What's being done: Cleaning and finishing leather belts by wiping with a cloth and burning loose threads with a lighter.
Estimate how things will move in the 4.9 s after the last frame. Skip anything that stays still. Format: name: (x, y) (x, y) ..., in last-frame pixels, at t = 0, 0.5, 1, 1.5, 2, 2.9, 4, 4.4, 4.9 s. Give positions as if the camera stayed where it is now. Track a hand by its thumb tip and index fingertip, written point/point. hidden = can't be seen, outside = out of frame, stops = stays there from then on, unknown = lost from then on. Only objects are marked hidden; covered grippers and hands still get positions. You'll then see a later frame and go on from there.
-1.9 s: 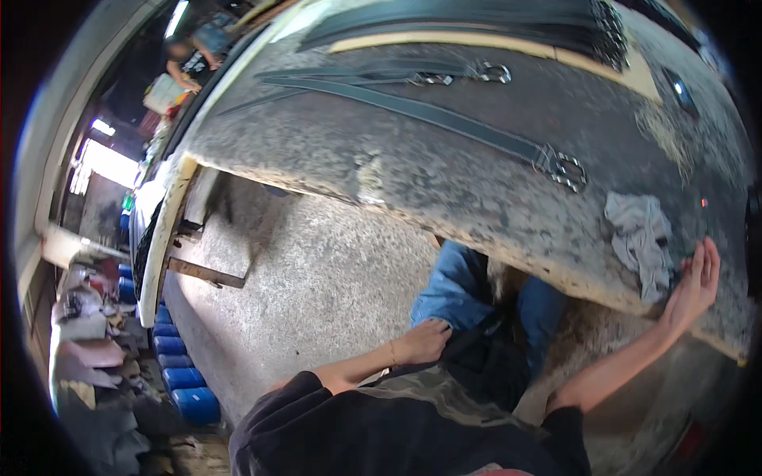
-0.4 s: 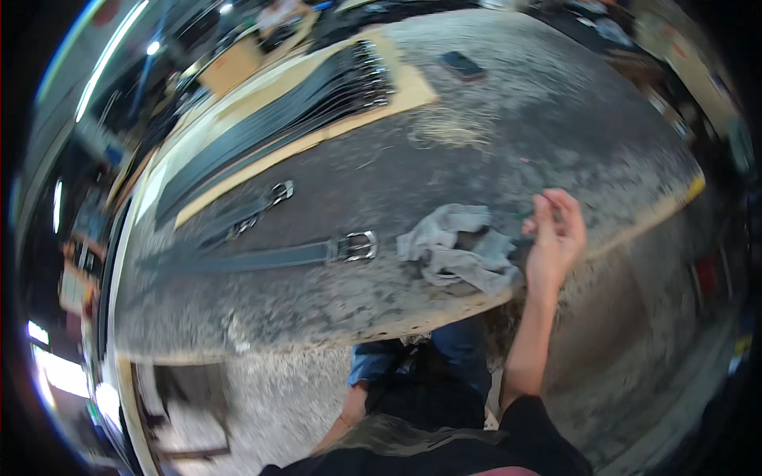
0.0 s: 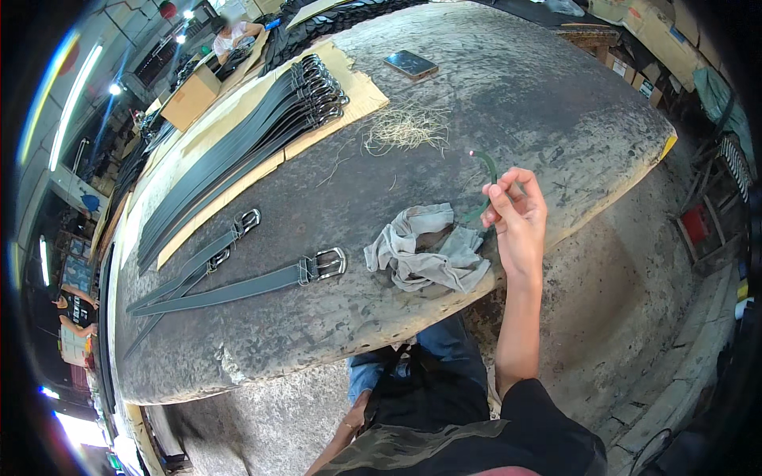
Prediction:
green curved incense coil piece: (493, 178) (496, 172) (483, 171) (482, 180) (489, 177) (567, 336) (518, 334) (515, 331) (508, 327)
blue lighter: hidden hidden hidden hidden hidden (513, 333) (494, 325) (491, 323) (487, 322)
left hand: (381, 404)/(379, 399) (386, 367)/(384, 362) (384, 366)/(382, 360) (392, 384)/(391, 382) unknown
right hand: (494, 185)/(502, 180) (498, 183)/(507, 168) (485, 181)/(493, 164) (484, 181)/(489, 161) (490, 182)/(494, 162) (565, 343)/(566, 334) (519, 336)/(518, 333) (517, 333)/(515, 330) (510, 332)/(509, 328)

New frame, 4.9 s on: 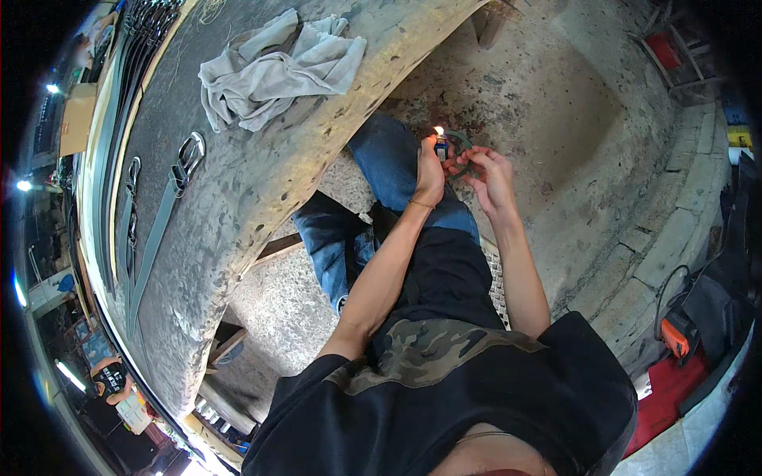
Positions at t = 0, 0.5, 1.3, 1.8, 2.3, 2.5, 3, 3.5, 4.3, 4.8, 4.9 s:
green curved incense coil piece: (468, 148) (510, 142) (393, 171) (394, 179) stops
blue lighter: (441, 149) (356, 231) (362, 194) (365, 193) (366, 192) (367, 192) (367, 194) (367, 193) (366, 193) hidden hidden
left hand: (430, 136)/(447, 147) (370, 225)/(368, 216) (352, 181)/(368, 191) (351, 182)/(371, 194) (356, 185)/(373, 194) (355, 184)/(373, 194) (354, 183)/(373, 193) (356, 185)/(373, 194) (345, 186)/(375, 193) (348, 176)/(345, 170) (359, 171)/(351, 161)
right hand: (473, 153)/(470, 149) (509, 148)/(504, 146) (392, 163)/(391, 161) (388, 168)/(387, 164) stops

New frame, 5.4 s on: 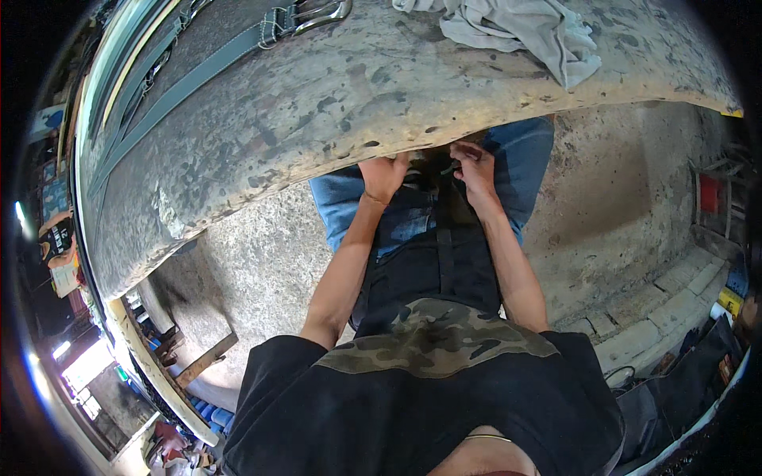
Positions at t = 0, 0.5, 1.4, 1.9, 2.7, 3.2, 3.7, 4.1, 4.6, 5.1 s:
green curved incense coil piece: (452, 167) (456, 164) (475, 190) (447, 159) (446, 166) (447, 163) (477, 166) (531, 214) (568, 212) (672, 94)
blue lighter: hidden hidden hidden (407, 163) (410, 160) (411, 159) (346, 276) (343, 290) hidden hidden
left hand: (403, 140)/(394, 127) (380, 149)/(371, 143) (360, 182)/(354, 170) (399, 139)/(413, 160) (404, 141)/(415, 160) (401, 141)/(415, 160) (346, 278)/(337, 273) (348, 292)/(339, 285) (360, 268)/(364, 249) (362, 256)/(362, 250)
right hand: (454, 149)/(452, 145) (457, 149)/(454, 147) (477, 174)/(467, 171) (451, 139)/(451, 137) (445, 147)/(445, 145) (448, 145)/(448, 144) (481, 154)/(478, 151) (540, 190)/(532, 183) (582, 203)/(576, 187) (673, 109)/(674, 115)

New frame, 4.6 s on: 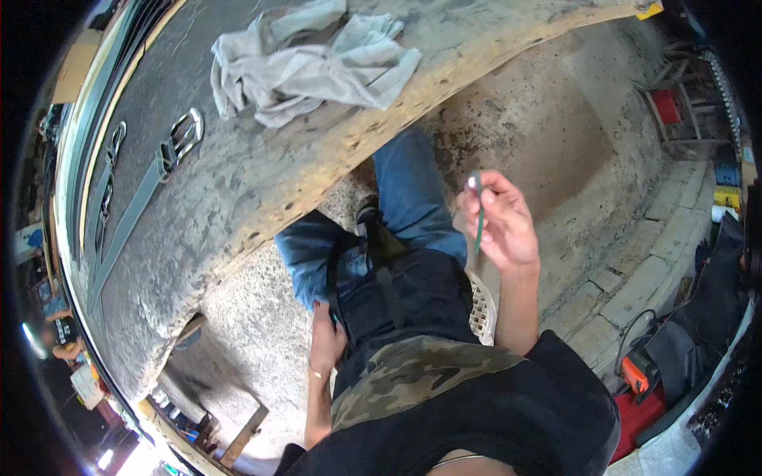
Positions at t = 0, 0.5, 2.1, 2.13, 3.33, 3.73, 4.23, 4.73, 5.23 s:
green curved incense coil piece: (481, 212) (558, 29) (667, 119) (663, 102) (321, 31) (270, 94) (273, 110) (273, 112) (322, 47)
grey cloth: (312, 65) (312, 65) (186, 247) (188, 244) (201, 186) (197, 190) (197, 195) (197, 197) (219, 164)
dark leather belt with buckle: (133, 214) (133, 214) (109, 269) (111, 262) (143, 235) (145, 231) (144, 228) (144, 229) (139, 238)
left hand: (334, 320)/(331, 302) (331, 309)/(330, 304) (157, 190)/(143, 169) (166, 191)/(152, 169) (226, 156)/(220, 150) (229, 158)/(218, 156) (231, 161)/(216, 160) (231, 162)/(218, 161) (198, 85)/(193, 82)
right hand: (492, 197)/(480, 183) (565, 45)/(570, 50) (659, 136)/(660, 126) (660, 122)/(660, 109) (324, 32)/(318, 28) (284, 101)/(280, 92) (285, 118)/(283, 108) (286, 121)/(284, 111) (328, 45)/(313, 40)

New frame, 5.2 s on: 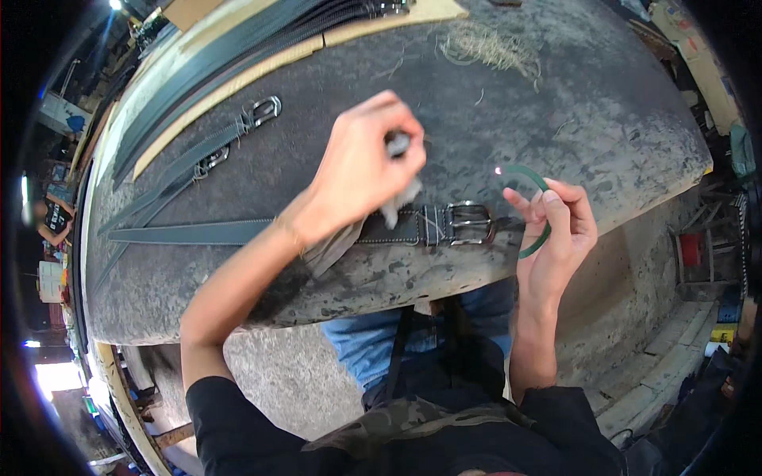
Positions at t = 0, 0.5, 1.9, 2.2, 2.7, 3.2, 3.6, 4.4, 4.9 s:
green curved incense coil piece: (544, 193) (555, 183) (459, 211) (459, 213) (460, 214) (495, 186) (594, 155) (584, 139) (510, 211)
grey cloth: (375, 208) (387, 86) (344, 226) (345, 225) (347, 224) (366, 201) (400, 90) (384, 210) (369, 214)
dark leather belt with buckle: (280, 232) (280, 232) (287, 237) (290, 236) stops
left hand: (419, 140)/(415, 133) (428, 26)/(426, 23) (399, 251)/(399, 242) (397, 251)/(398, 244) (400, 252)/(399, 245) (383, 228)/(381, 223) (453, 32)/(457, 26) (373, 281)/(361, 281) (378, 242)/(352, 214)
right hand: (546, 192)/(542, 185) (562, 178)/(557, 169) (460, 215)/(461, 207) (459, 217)/(458, 208) (459, 218)/(459, 209) (506, 185)/(502, 173) (605, 158)/(598, 139) (588, 159)/(589, 140) (510, 216)/(514, 213)

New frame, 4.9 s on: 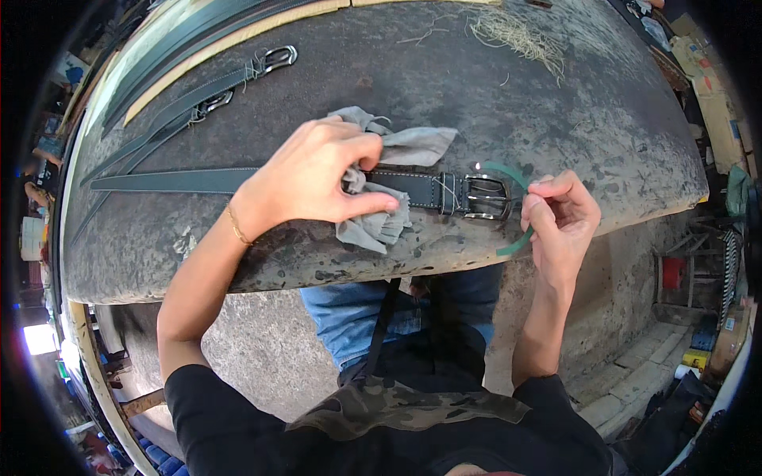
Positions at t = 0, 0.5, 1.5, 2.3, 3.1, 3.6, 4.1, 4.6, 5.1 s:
green curved incense coil piece: (526, 190) (516, 216) (528, 206) (562, 152) (492, 180) (476, 187) (475, 186) (554, 167) (609, 150)
grey cloth: (381, 173) (377, 174) (379, 172) (407, 181) (404, 188) (402, 191) (401, 190) (424, 161) (440, 55)
dark leather belt with buckle: (298, 184) (301, 183) (299, 181) (272, 184) (279, 184) (284, 182) (283, 183) (290, 185) (290, 185)
left hand: (386, 204)/(363, 170) (379, 194)/(355, 170) (382, 186)/(367, 165) (408, 190)/(422, 185) (402, 186)/(408, 175) (402, 191)/(408, 178) (401, 192)/(407, 179) (415, 116)/(421, 109) outside
right hand: (525, 196)/(531, 193) (522, 223)/(531, 221) (531, 214)/(539, 210) (569, 169)/(565, 141) (490, 190)/(499, 182) (478, 199)/(487, 196) (476, 197)/(486, 195) (564, 171)/(561, 162) (615, 153)/(614, 144)

